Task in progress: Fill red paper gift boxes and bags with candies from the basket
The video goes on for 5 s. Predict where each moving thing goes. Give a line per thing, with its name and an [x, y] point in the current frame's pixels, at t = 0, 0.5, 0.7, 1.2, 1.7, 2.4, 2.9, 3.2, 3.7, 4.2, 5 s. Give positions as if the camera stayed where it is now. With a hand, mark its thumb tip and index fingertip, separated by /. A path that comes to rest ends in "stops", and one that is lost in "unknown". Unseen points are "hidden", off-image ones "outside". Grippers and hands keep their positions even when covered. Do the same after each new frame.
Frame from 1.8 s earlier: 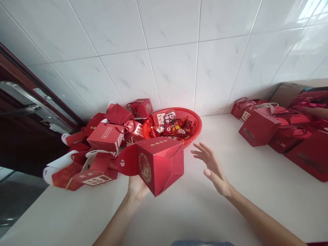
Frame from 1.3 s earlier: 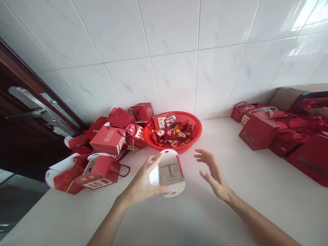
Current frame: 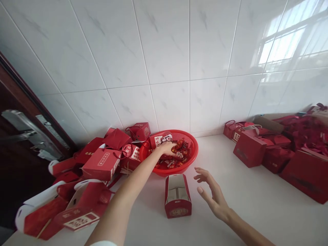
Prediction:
bunch of red wrapped candies: hidden hidden hidden hidden hidden [177, 142] [180, 141] [186, 139] [186, 136] stops
left hand: [177, 157]/[176, 148] [170, 155]/[173, 150] [172, 158]/[176, 147] [175, 158]/[178, 153] [177, 142]/[175, 146] [177, 138]/[177, 135] [180, 138]/[182, 135] [181, 155]/[182, 151] [179, 152]/[179, 153] [175, 141]/[177, 146] [179, 162]/[183, 159]
right hand: [199, 186]/[196, 171] [184, 139]/[182, 138] [183, 135]/[183, 134] [183, 138]/[182, 137] [182, 139]/[182, 137] [179, 142]/[179, 140] [179, 142]/[183, 143] [186, 137]/[187, 137] [185, 135]/[185, 136] stops

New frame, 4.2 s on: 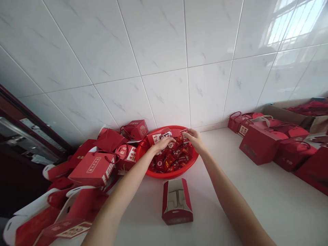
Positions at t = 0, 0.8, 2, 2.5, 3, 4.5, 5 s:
bunch of red wrapped candies: [184, 134] [185, 134] [185, 134] [188, 134] stops
left hand: [173, 138]/[176, 143] [179, 162]/[183, 157] [175, 147]/[175, 152] [175, 149]/[177, 149] [182, 148]/[183, 144] [181, 150]/[179, 150] [175, 151]/[179, 149]
right hand: [182, 131]/[182, 134] [181, 132]/[183, 134] [181, 131]/[183, 134] [184, 128]/[186, 132] stops

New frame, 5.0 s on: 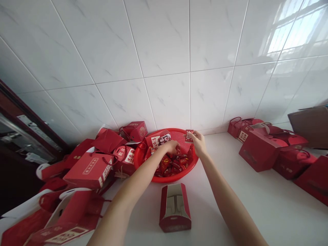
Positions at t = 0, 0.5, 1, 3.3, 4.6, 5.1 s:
left hand: [174, 154]/[178, 152] [182, 153]/[182, 153] [183, 137]/[181, 130] unknown

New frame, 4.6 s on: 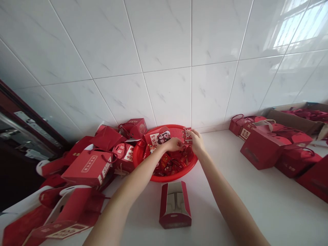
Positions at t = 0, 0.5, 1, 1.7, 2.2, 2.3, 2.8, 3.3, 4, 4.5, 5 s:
bunch of red wrapped candies: [188, 136] [187, 136] [188, 136] [190, 132] [182, 137] [179, 142] [166, 174] [166, 173] [162, 175] [162, 180] [178, 211]
left hand: [181, 149]/[180, 150] [180, 157]/[179, 156] [179, 144]/[182, 143] [179, 150]/[180, 149] [175, 139]/[172, 135] [174, 145]/[172, 141] [158, 166]/[161, 166] [170, 183]/[173, 177] [158, 195]/[158, 202] [155, 194]/[152, 197] [161, 193]/[169, 189]
right hand: [186, 130]/[187, 131] [186, 131]/[186, 131] [186, 129]/[187, 130] [189, 125]/[188, 126] [181, 128]/[181, 130] [177, 133]/[176, 135] [165, 183]/[172, 187] [167, 178]/[170, 180] [159, 177]/[166, 178] [162, 186]/[169, 188] [173, 172]/[170, 177]

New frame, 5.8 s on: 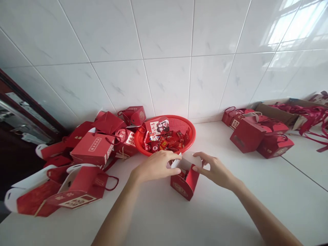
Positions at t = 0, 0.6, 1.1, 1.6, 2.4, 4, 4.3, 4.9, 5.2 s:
small red gift box with rounded flaps: [184, 178] [189, 180] [189, 180] [190, 180] [238, 157] hidden hidden hidden hidden
red gift box with rope handles: [93, 148] [93, 148] [93, 148] [93, 148] [93, 148] [93, 148] [93, 148] [115, 152] [165, 167]
left hand: [180, 171]/[183, 159] [186, 179]/[184, 177] [184, 176]/[182, 172] [187, 172]/[186, 172] [201, 177]/[200, 168] [141, 177]/[144, 167] [79, 144]/[76, 141] [112, 162]/[97, 126] [159, 187]/[149, 148]
right hand: [193, 166]/[192, 157] [198, 164]/[193, 158] [193, 173]/[192, 173] [195, 186]/[191, 162] [240, 164]/[238, 145] unknown

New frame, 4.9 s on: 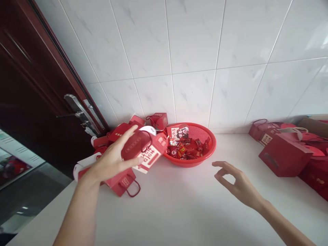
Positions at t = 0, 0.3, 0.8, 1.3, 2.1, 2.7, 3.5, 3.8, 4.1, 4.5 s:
red gift box with rope handles: [145, 148] [184, 169] [191, 190] [191, 193] [188, 188] stops
few red wrapped candies: hidden hidden hidden hidden hidden hidden [190, 137] [197, 132] [195, 136] [196, 135]
red wrapped candy: hidden hidden hidden hidden hidden hidden hidden [180, 143] [181, 143] [183, 136]
left hand: [142, 156]/[135, 126] [177, 187]/[171, 149] [181, 208]/[194, 178] [194, 177]/[194, 182] [174, 184]/[180, 170] [187, 143]/[189, 141] [193, 140]/[191, 135] [180, 137]/[181, 134] [181, 148]/[183, 141] [191, 140]/[187, 133]
right hand: [215, 173]/[211, 167] [199, 155]/[194, 149] [201, 180]/[187, 168] [205, 176]/[196, 177] [205, 175]/[195, 167] [197, 133]/[196, 133] [193, 136]/[195, 138] [197, 131]/[202, 135] [197, 131]/[201, 136] [194, 132]/[195, 133]

